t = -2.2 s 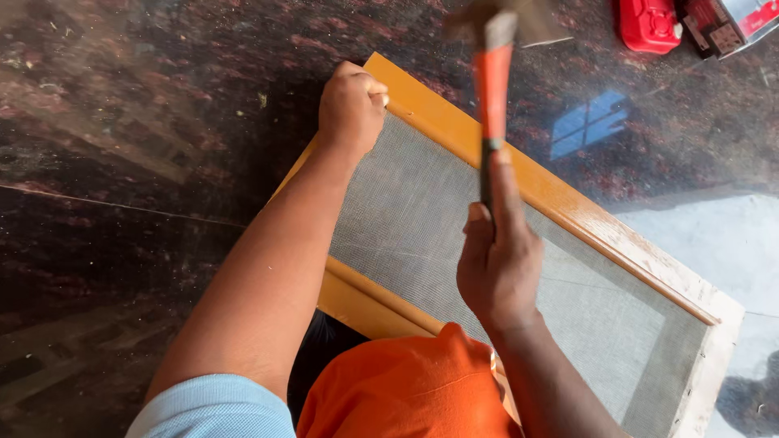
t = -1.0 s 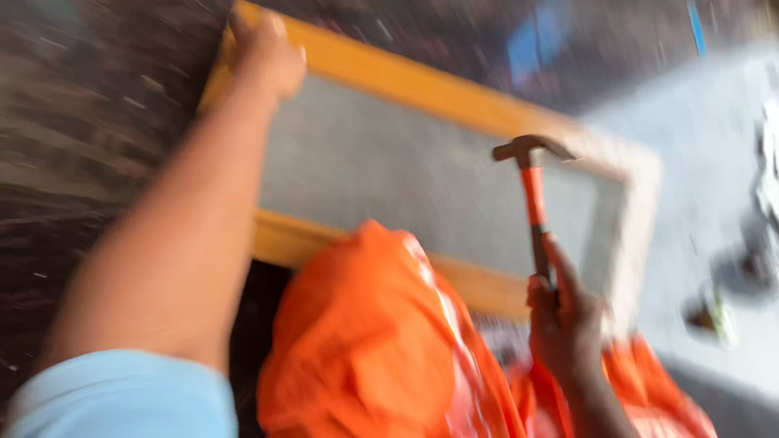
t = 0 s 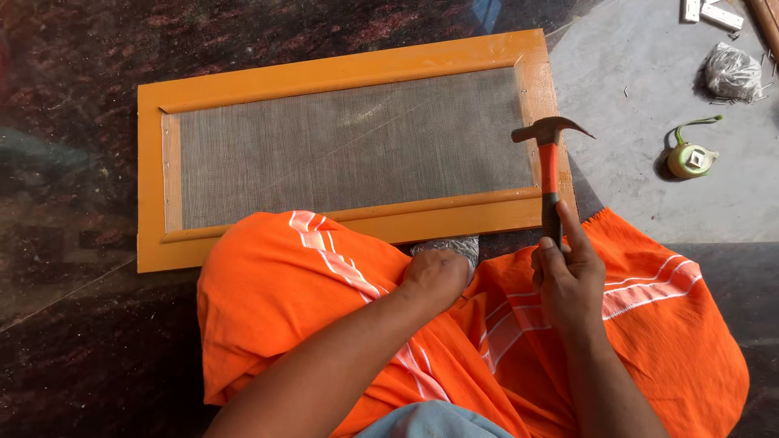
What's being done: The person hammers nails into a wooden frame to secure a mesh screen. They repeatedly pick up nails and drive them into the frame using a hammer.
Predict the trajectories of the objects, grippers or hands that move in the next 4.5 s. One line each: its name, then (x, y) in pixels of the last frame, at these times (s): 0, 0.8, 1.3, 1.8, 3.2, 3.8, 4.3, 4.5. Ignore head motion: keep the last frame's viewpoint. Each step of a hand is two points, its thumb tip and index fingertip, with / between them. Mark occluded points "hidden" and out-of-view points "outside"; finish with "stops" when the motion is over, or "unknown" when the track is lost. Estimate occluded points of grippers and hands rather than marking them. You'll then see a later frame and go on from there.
claw hammer with orange and black handle: (550, 178) (536, 179) (509, 167) (486, 147) (440, 73) (432, 46) (397, 76) (438, 21)
small metal nail: hidden (426, 120) (385, 70) (390, 70) (389, 67) (389, 67) hidden hidden
left hand: (454, 276)/(455, 275) (427, 125)/(427, 119) (389, 75)/(388, 73) (390, 73)/(389, 74) (365, 75)/(367, 69) (360, 77)/(358, 74) stops
right hand: (544, 241)/(560, 203) (533, 238)/(547, 203) (514, 227)/(525, 192) (492, 206)/(501, 171) (446, 136)/(452, 93) (429, 127)/(433, 83) (420, 126)/(420, 80) (429, 119)/(434, 73)

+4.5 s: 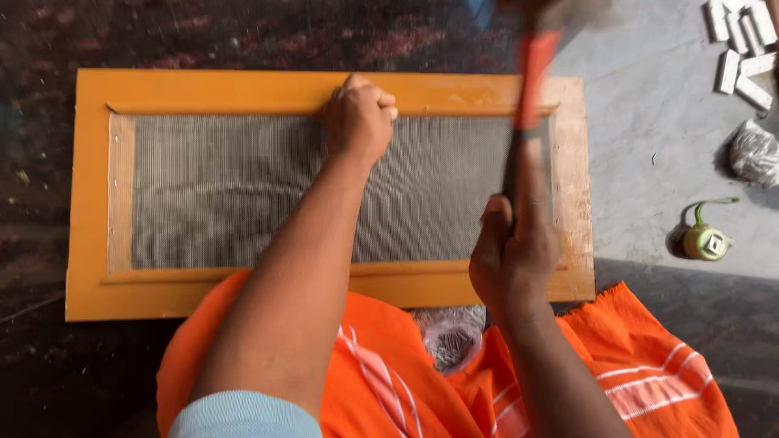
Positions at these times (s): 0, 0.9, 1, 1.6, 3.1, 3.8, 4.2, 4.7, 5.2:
claw hammer with orange and black handle: (529, 97) (548, 221) (568, 233) (581, 234) (340, 106) (327, 111) (324, 110) (330, 110) (346, 68)
left hand: (391, 113)/(389, 111) (482, 296)/(478, 294) (478, 350)/(476, 346) (473, 324)/(472, 327) (305, 89)/(306, 93) (306, 89)/(306, 88) (305, 91)/(306, 90) (292, 92)/(290, 82) (276, 99)/(276, 98)
right hand: (489, 209)/(510, 158) (545, 297)/(561, 251) (564, 306)/(580, 262) (576, 314)/(593, 269) (372, 187)/(371, 135) (358, 181)/(349, 127) (356, 179)/(344, 127) (361, 187)/(354, 136) (366, 175)/(360, 120)

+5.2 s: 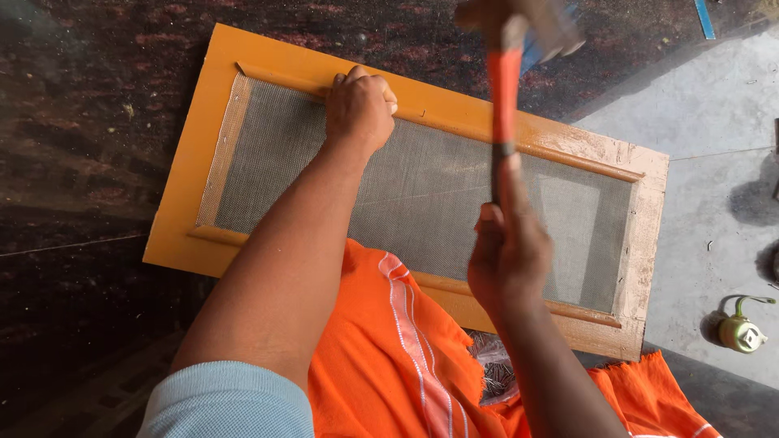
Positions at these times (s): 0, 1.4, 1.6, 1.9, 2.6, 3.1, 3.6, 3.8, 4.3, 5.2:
claw hammer with orange and black handle: (504, 109) (516, 167) (587, 226) (624, 301) (633, 303) (602, 263) (491, 140) (446, 109) (387, 85) (409, 34)
small metal nail: hidden hidden hidden hidden hidden (388, 78) (368, 71) (363, 73) (363, 76) (370, 74)
left hand: (387, 108)/(387, 107) (388, 110)/(389, 97) (486, 230)/(483, 224) (513, 366)/(513, 361) (517, 351)/(521, 346) (398, 82)/(398, 81) (368, 73)/(364, 77) (365, 72)/(361, 77) (365, 73)/(358, 75) (355, 74)/(355, 60)
right hand: (484, 207)/(501, 159) (499, 243)/(515, 200) (563, 303)/(586, 260) (599, 364)/(620, 328) (608, 371)/(629, 334) (586, 344)/(605, 300) (494, 230)/(508, 179) (456, 198)/(467, 147) (409, 161)/(406, 109) (429, 150)/(436, 96)

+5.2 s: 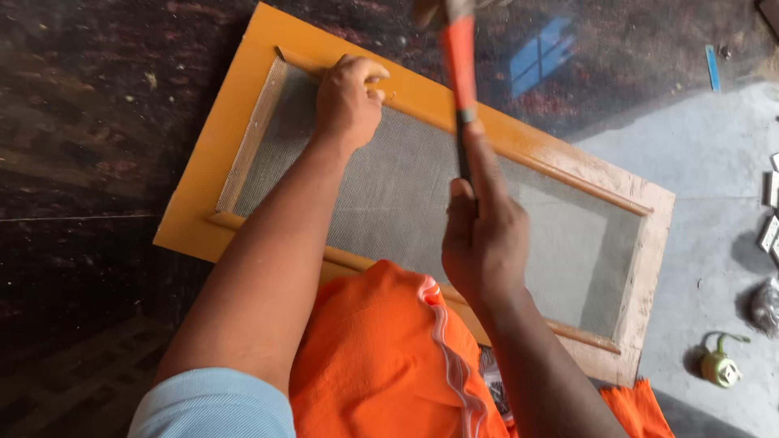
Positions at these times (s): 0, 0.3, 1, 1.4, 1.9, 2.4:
claw hammer with orange and black handle: (461, 75) (427, 129) (506, 105) (434, 127) (460, 140) (721, 381)
left hand: (378, 93)/(380, 79) (368, 95)/(371, 75) (364, 96)/(368, 79) (365, 94)/(368, 79) (360, 90)/(365, 75) (424, 133)/(412, 99)
right hand: (463, 193)/(481, 142) (443, 198)/(450, 143) (454, 206)/(468, 151) (451, 209)/(455, 157) (472, 230)/(482, 179) outside/(721, 416)

